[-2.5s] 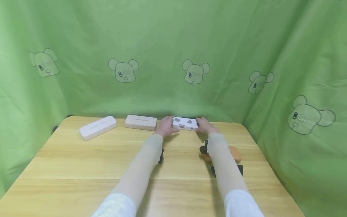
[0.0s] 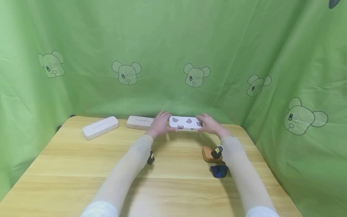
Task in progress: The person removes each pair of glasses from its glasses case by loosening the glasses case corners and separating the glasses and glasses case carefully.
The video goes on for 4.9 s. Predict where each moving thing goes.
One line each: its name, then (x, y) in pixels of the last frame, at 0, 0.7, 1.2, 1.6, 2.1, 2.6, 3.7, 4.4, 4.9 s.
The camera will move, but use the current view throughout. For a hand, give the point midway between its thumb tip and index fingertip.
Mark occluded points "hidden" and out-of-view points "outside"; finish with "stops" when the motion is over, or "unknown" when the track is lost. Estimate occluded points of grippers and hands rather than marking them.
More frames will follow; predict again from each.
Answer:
white glasses case with bear pattern: (185, 123) (185, 126) (183, 132) (183, 136) (183, 139) (184, 143) (186, 150) stops
left hand: (183, 122) (181, 125) (180, 130) (179, 134) (180, 137) (181, 141) (182, 149) stops
right hand: (205, 123) (204, 127) (203, 132) (202, 135) (203, 138) (204, 143) (204, 150) stops

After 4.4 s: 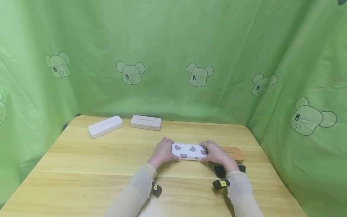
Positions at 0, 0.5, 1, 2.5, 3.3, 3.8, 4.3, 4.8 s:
right hand: (208, 152) (208, 152) (208, 152) (198, 151) stops

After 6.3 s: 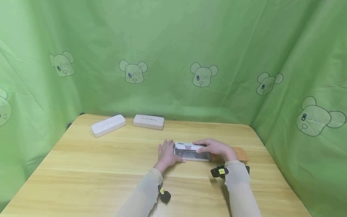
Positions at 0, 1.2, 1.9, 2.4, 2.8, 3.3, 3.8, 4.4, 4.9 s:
right hand: (203, 146) (203, 143) (204, 138) (207, 136) (208, 135) (207, 140) (201, 146) (200, 149) (200, 150)

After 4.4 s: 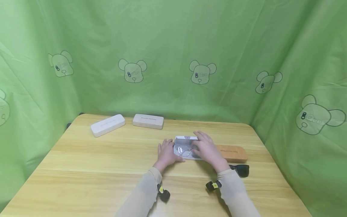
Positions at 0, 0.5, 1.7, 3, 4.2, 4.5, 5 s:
thin-framed clear eyeglasses: (191, 153) (190, 152) (190, 151) (193, 150) (195, 153) (195, 156) (195, 161)
right hand: (200, 148) (199, 149) (200, 149) (204, 146) (207, 152) (206, 154) (207, 158)

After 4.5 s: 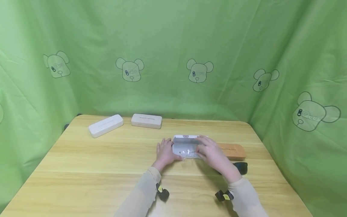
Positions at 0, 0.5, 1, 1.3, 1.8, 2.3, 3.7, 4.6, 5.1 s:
thin-framed clear eyeglasses: (194, 155) (194, 159) (194, 162) (194, 164) (194, 166) stops
right hand: (205, 153) (205, 156) (205, 159) (204, 161) (203, 162) (203, 163) (204, 154) (199, 140) (198, 132)

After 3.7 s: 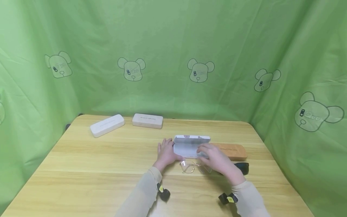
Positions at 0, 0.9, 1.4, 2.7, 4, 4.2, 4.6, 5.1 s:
right hand: (205, 154) (200, 140) (199, 132) (199, 135) (199, 140) (199, 141) (199, 143) (199, 148)

